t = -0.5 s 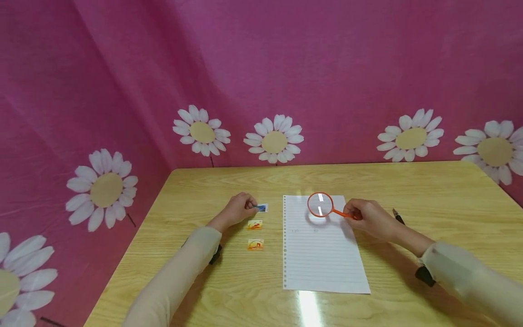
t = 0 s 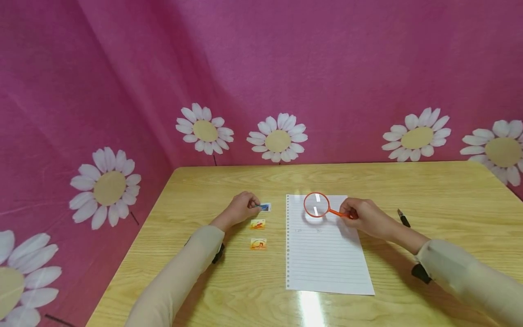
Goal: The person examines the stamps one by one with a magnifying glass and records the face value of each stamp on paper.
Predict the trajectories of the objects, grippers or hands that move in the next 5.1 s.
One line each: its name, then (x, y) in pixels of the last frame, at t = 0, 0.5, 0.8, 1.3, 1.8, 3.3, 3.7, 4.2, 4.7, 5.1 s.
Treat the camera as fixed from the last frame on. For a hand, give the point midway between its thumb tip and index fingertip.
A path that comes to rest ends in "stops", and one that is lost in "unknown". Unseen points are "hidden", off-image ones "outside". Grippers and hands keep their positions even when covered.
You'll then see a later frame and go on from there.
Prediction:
orange magnifying glass: (324, 208) (315, 207) (308, 208) (300, 209) (293, 210) (285, 211) (286, 211) (293, 211) (302, 210) (311, 210)
right hand: (342, 216) (333, 214) (327, 214) (319, 214) (312, 214) (304, 214) (306, 214) (313, 214) (322, 215) (330, 215)

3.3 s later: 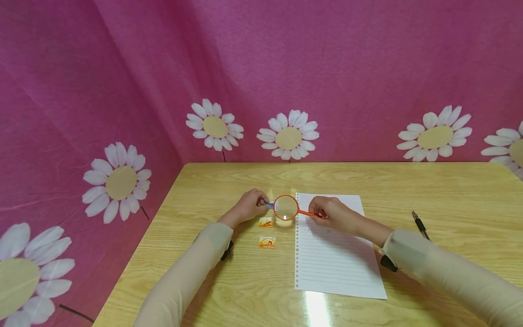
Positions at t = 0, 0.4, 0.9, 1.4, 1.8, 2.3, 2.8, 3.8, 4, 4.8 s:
orange magnifying glass: (294, 210) (296, 209) (303, 210) (312, 210) (321, 209) (332, 211) (345, 211) (364, 213) (369, 214) (387, 217)
right hand: (314, 213) (316, 213) (323, 214) (333, 215) (341, 215) (352, 217) (365, 218) (383, 221) (387, 223) (405, 228)

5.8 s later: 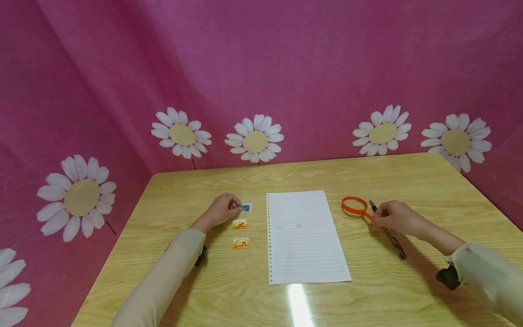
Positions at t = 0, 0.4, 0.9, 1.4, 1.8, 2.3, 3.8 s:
left hand: (245, 206) (245, 206) (245, 206) (244, 204) (248, 210) (260, 229) (276, 270)
right hand: (371, 220) (371, 223) (360, 230) (359, 226) (364, 217) (370, 208) (373, 207)

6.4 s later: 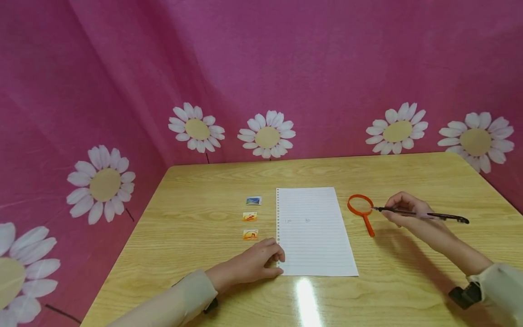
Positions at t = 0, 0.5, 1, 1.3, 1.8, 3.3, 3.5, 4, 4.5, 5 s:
black pen: (422, 214) (401, 219) (380, 217) (370, 214) (360, 212) (356, 211) stops
right hand: (382, 209) (366, 218) (352, 217) (344, 216) (336, 216) stops

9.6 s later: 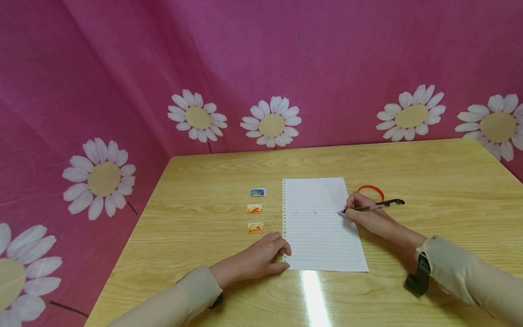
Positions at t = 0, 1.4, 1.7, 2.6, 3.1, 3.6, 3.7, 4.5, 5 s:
black pen: (372, 206) (374, 206) (375, 206) (398, 206) (414, 205) (428, 204) (428, 204) (426, 206) (420, 215)
right hand: (347, 209) (345, 205) (346, 205) (364, 202) (378, 200) (390, 198) (390, 196) (399, 191) (406, 189)

